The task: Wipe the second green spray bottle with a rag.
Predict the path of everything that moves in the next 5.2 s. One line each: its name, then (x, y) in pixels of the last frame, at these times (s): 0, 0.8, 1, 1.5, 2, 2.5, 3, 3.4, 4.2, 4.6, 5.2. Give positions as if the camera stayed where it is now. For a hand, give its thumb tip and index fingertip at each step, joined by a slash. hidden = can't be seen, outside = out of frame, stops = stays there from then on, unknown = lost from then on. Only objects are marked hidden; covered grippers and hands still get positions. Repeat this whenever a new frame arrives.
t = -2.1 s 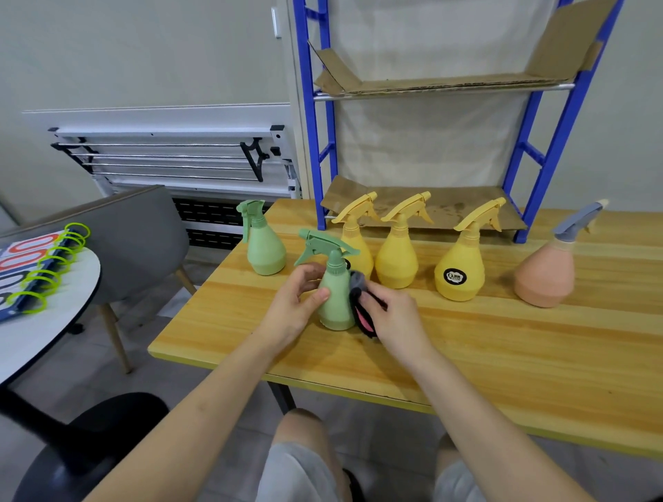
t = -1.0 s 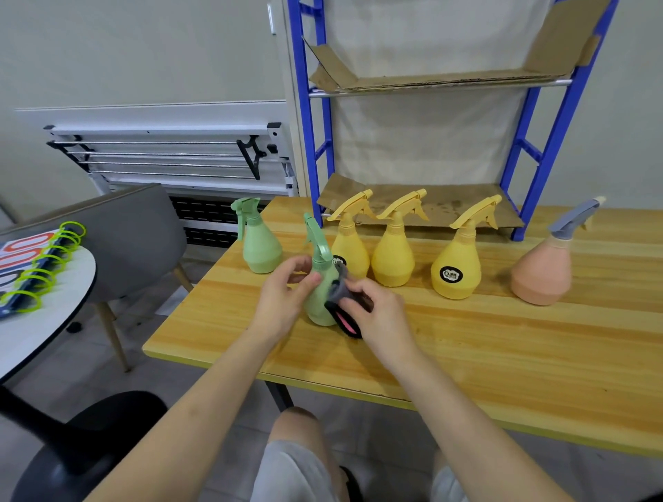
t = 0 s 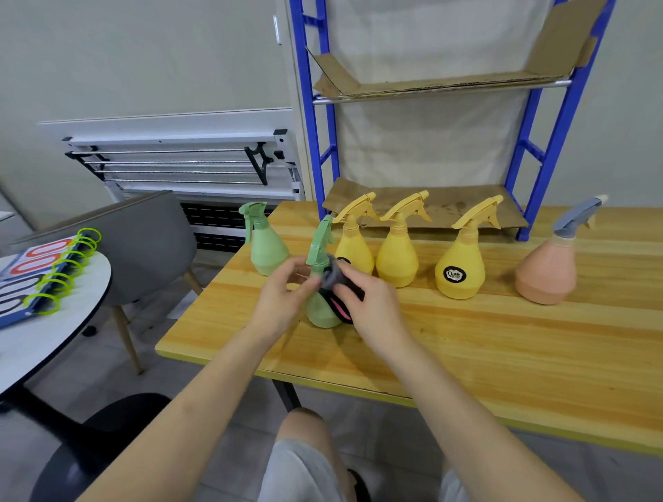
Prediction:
green spray bottle: (320, 287) (317, 286) (317, 285) (316, 287) (318, 285) (318, 287) (318, 288) (319, 287) (324, 259) (327, 254) (336, 251)
gray and pink rag: (337, 292) (340, 303) (342, 304) (346, 308) (346, 306) (344, 297) (339, 295) (354, 306) (359, 294) (354, 303) (354, 298)
left hand: (316, 276)/(319, 261) (313, 278)/(312, 260) (311, 277)/(307, 257) (307, 284)/(308, 266) (308, 286)/(306, 265) (308, 289)/(310, 268) (310, 290)/(307, 265) (318, 277)/(309, 257) (309, 227)/(328, 234) (309, 212)/(331, 227) (339, 217)/(345, 218)
right hand: (337, 286)/(334, 257) (340, 294)/(332, 273) (345, 296)/(335, 278) (345, 298)/(334, 287) (345, 299)/(336, 278) (342, 285)/(332, 271) (339, 284)/(328, 270) (355, 294)/(342, 296) (368, 278)/(353, 272) (365, 280)/(355, 263) (358, 296)/(363, 263)

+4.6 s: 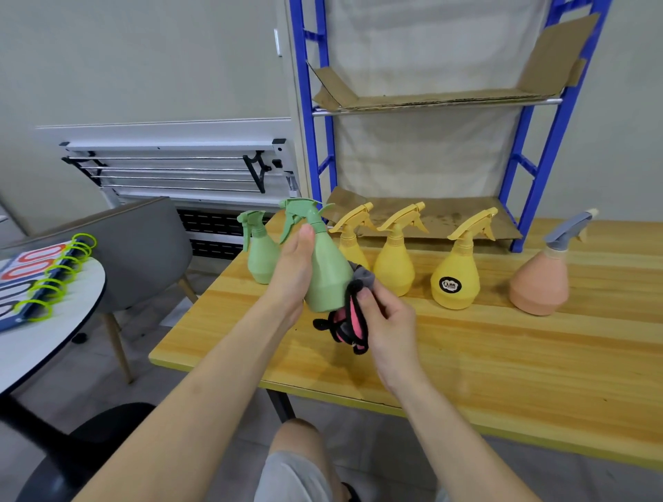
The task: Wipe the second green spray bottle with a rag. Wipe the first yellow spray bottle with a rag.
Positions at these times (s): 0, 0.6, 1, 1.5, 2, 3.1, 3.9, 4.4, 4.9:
green spray bottle: (325, 264) (334, 261) (336, 262) (337, 267) (342, 269) (303, 263) (301, 246) stops
yellow spray bottle: (351, 246) (351, 246) (351, 246) (351, 246) (351, 246) (351, 246) (351, 246) (358, 252) (361, 271)
gray and pink rag: (351, 313) (352, 307) (363, 318) (357, 312) (369, 321) (371, 310) (382, 297) (390, 312) (396, 312)
left hand: (308, 222)/(329, 237) (338, 227)/(343, 228) (324, 230)/(339, 224) (328, 242)/(337, 247) (331, 243)/(347, 239) (309, 245)/(293, 239) (324, 230)/(324, 221) (346, 219)/(347, 204) (345, 224)/(345, 226)
right hand: (363, 290)/(353, 273) (355, 305)/(361, 273) (378, 287)/(365, 273) (358, 314)/(366, 282) (382, 291)/(367, 280) (375, 291)/(377, 275) (388, 279)/(389, 263) (398, 293)/(397, 275) (404, 293)/(404, 274)

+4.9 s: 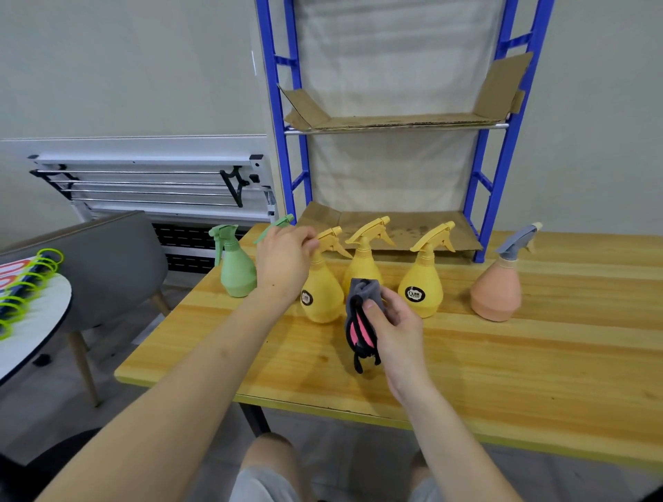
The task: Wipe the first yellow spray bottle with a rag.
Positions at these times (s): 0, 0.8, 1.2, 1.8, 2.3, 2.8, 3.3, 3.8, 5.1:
yellow spray bottle: (320, 282) (348, 324) (345, 328) (345, 335) (347, 334) (349, 328) (349, 328) (345, 327) (352, 327)
gray and pink rag: (362, 321) (361, 312) (360, 317) (360, 321) (376, 344) (409, 312) (364, 271) (379, 299) (379, 271)
left hand: (314, 238)/(314, 239) (356, 263)/(357, 262) (354, 263)/(357, 264) (359, 264)/(358, 269) (357, 272)/(354, 264) (361, 308)/(347, 281) (364, 310)/(349, 290) (364, 311)/(342, 285) (367, 313)/(341, 291)
right hand: (368, 303)/(368, 285) (358, 306)/(363, 291) (362, 307)/(360, 302) (361, 311)/(361, 312) (378, 333)/(374, 332) (416, 300)/(411, 283) (373, 280)/(371, 263) (387, 295)/(387, 277) (390, 267)/(387, 253)

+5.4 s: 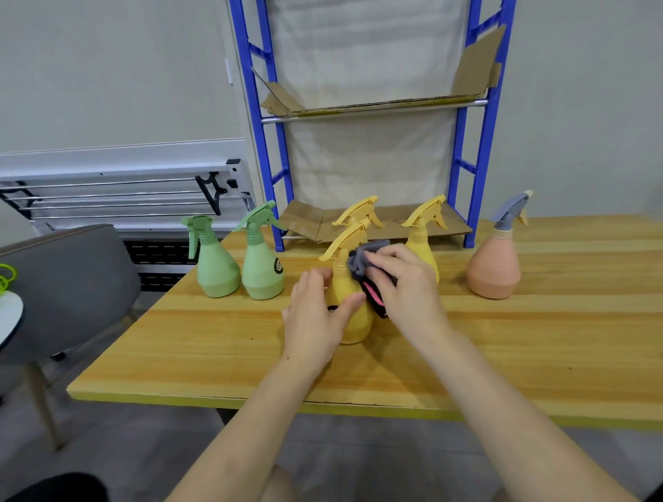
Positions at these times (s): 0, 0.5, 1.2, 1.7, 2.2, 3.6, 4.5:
gray and pink rag: (370, 272) (361, 251) (376, 260) (397, 288) (398, 290) (356, 248) (335, 264)
left hand: (364, 291)/(333, 273) (364, 291)/(338, 274) (358, 290)/(336, 267) (354, 291)/(333, 268) (368, 295)/(328, 262) (359, 297)/(341, 267) (356, 302)/(345, 277)
right hand: (374, 267)/(368, 252) (372, 250)/(368, 231) (384, 264)/(380, 245) (405, 275)/(397, 260) (406, 271)/(396, 254) (371, 252)/(365, 235) (346, 278)/(333, 264)

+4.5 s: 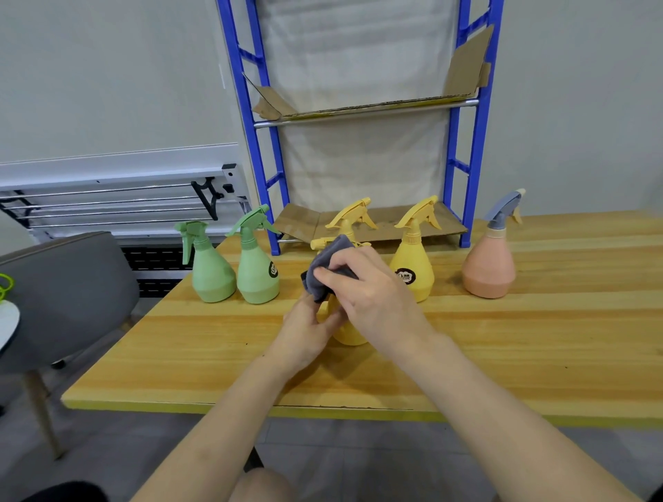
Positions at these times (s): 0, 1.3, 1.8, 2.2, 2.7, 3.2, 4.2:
gray and pink rag: (326, 267) (386, 313) (381, 323) (382, 322) (383, 328) (373, 302) (368, 316)
left hand: (349, 304)/(339, 280) (353, 304)/(340, 268) (347, 304)/(339, 276) (345, 305)/(338, 279) (336, 296)/(324, 274) (347, 287)/(341, 270) (339, 290)/(339, 276)
right hand: (338, 281)/(325, 267) (390, 295)/(375, 286) (380, 310)/(367, 312) (380, 304)/(367, 308) (382, 313)/(368, 298) (377, 277)/(360, 277) (373, 294)/(361, 306)

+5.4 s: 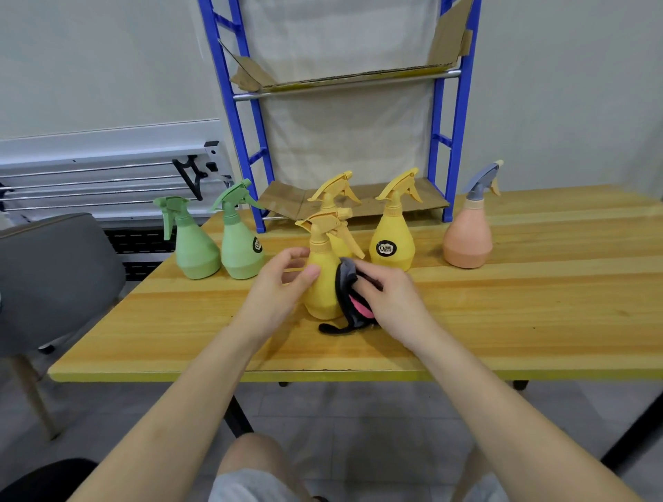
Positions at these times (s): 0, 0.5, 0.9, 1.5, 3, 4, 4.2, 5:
yellow spray bottle: (323, 273) (324, 275) (325, 277) (322, 278) (306, 243) (321, 231) (326, 237) (320, 232)
gray and pink rag: (352, 297) (357, 302) (350, 290) (346, 287) (340, 285) (354, 281) (372, 286) (360, 285)
left hand: (316, 265)/(312, 249) (309, 270)/(311, 252) (320, 274)/(324, 255) (312, 277)/(315, 248) (297, 227)/(308, 219) (317, 213)/(318, 202) (319, 215)/(325, 203) (305, 206)/(310, 202)
right hand: (353, 275)/(337, 263) (360, 284)/(345, 269) (352, 269)/(339, 255) (346, 264)/(330, 253) (344, 274)/(344, 239) (353, 271)/(357, 235) (380, 253)/(360, 250) (371, 251)/(356, 235)

